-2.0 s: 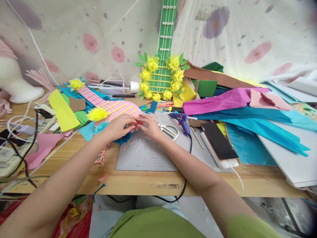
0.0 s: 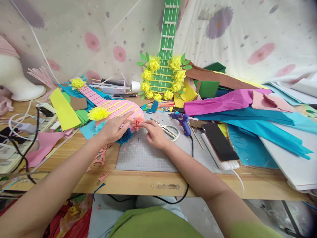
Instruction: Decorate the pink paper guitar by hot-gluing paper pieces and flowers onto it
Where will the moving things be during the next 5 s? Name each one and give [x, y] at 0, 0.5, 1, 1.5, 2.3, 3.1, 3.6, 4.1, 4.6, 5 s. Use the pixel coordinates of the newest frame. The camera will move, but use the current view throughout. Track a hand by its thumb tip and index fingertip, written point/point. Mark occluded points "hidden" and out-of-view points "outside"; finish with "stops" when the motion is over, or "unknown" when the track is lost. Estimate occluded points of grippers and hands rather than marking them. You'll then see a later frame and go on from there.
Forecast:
left hand: [129, 124]/[134, 112] [131, 128]/[137, 119] [132, 129]/[139, 123] [132, 118]/[136, 108] [120, 110]/[120, 103] [138, 130]/[141, 128] [117, 113]/[120, 111] [130, 119]/[130, 118] [127, 119]/[133, 118] [129, 118]/[135, 117]
right hand: [149, 134]/[138, 126] [148, 135]/[138, 129] [147, 133]/[137, 123] [147, 125]/[140, 119] [139, 124]/[133, 119] [143, 123]/[141, 116] [152, 122]/[149, 119] [172, 133]/[172, 133] [170, 134]/[170, 133] [169, 134]/[168, 134]

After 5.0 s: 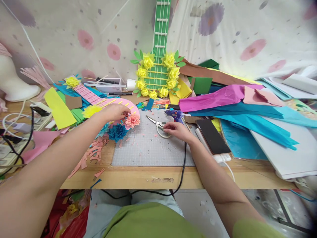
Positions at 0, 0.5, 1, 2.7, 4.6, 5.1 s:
pink paper guitar: [113, 104] [113, 104] [113, 104] [113, 104] [112, 113] [99, 107]
left hand: [124, 116]/[130, 115] [124, 116]/[132, 112] [124, 111]/[126, 102] [115, 113]/[115, 108] [95, 73]/[92, 82] unknown
right hand: [164, 130]/[163, 130] [163, 130]/[163, 130] [163, 129]/[163, 130] [140, 111]/[139, 110] [114, 142]/[126, 130] [117, 138]/[122, 129]

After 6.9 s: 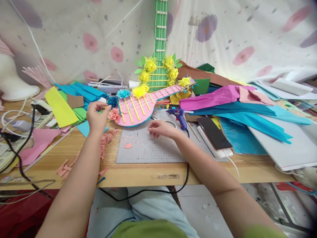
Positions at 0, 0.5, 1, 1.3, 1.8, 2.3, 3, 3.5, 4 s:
small round pink paper piece: [128, 145] [128, 145] [128, 143] [121, 119] [124, 121] [131, 122] [151, 121] [137, 123] [133, 121]
left hand: [110, 107]/[107, 106] [132, 141]/[130, 139] [131, 143]/[128, 142] [126, 121]/[124, 118] [128, 122]/[126, 115] [135, 123]/[135, 115] [154, 123]/[154, 121] [137, 122]/[134, 118] [134, 120]/[132, 118]
right hand: [146, 130]/[149, 130] [177, 129]/[181, 131] [181, 125]/[189, 127] [177, 121]/[184, 117] [173, 119]/[178, 115] [174, 118]/[178, 116] [175, 120]/[184, 116] [140, 121]/[144, 117] [134, 122]/[138, 117]

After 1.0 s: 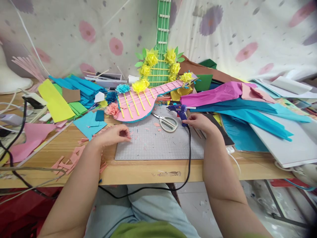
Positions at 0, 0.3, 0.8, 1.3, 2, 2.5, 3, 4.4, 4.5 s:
small round pink paper piece: [128, 139] [120, 114] [124, 117] [131, 117] [152, 117] [137, 118] [133, 116] [136, 119] [135, 119]
left hand: [131, 139]/[127, 138] [125, 116]/[123, 113] [127, 117]/[126, 110] [135, 119]/[135, 110] [154, 119]/[154, 117] [137, 117]/[134, 114] [133, 116]/[132, 113] [138, 118]/[134, 120] [136, 117]/[133, 119]
right hand: [182, 122]/[190, 123] [178, 118]/[185, 113] [174, 115]/[179, 112] [175, 115]/[179, 112] [176, 117]/[185, 112] [140, 116]/[145, 112] [133, 117]/[138, 112] [137, 119]/[138, 120] [139, 119]/[140, 121]

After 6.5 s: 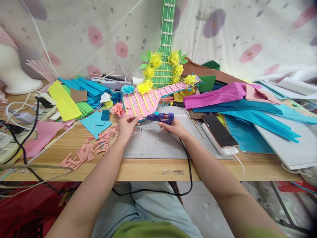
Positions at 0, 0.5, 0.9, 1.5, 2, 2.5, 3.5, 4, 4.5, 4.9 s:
purple hot glue gun: [163, 118] [162, 118] [162, 118] [170, 113] [175, 111] [174, 111] [174, 111] [174, 111] [173, 112] [171, 113]
small round pink paper piece: [138, 119] [138, 119] [139, 119] [113, 110] [115, 118] [116, 118] [116, 117] [114, 118] hidden hidden
left hand: [139, 117]/[138, 118] [141, 118]/[139, 119] [142, 118]/[141, 120] [114, 107]/[113, 108] [116, 118]/[113, 118] [118, 116]/[114, 117] [117, 115]/[116, 115] [111, 114]/[116, 112] unknown
right hand: [157, 123]/[157, 122] [156, 124]/[156, 121] [156, 123]/[156, 120] [163, 115]/[166, 120] [167, 113]/[171, 120] [167, 114]/[170, 120] [166, 114]/[170, 119] [167, 114]/[170, 120] [166, 116]/[169, 118] [165, 117]/[167, 116]

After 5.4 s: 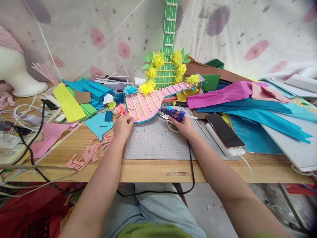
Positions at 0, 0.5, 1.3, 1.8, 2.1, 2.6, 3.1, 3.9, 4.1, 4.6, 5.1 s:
purple hot glue gun: [174, 114] [175, 114] [170, 119] [169, 119] [170, 119] [172, 117] [177, 113] stops
small round pink paper piece: [131, 120] [127, 117] [144, 121] [145, 122] [146, 123] [147, 123] [103, 110] [115, 118] stops
left hand: [133, 119]/[134, 120] [129, 116]/[130, 115] [149, 122]/[147, 121] [150, 121]/[148, 123] [151, 122]/[149, 124] [151, 122]/[150, 123] [106, 108]/[104, 109] [119, 118]/[114, 118] [120, 117]/[116, 118] [119, 117]/[118, 118] [117, 116]/[117, 116]
right hand: [168, 117]/[171, 119] [169, 117]/[171, 119] [165, 124]/[168, 126] [165, 125]/[167, 126] [164, 124]/[166, 124] [166, 122]/[169, 123] [171, 116]/[173, 120] stops

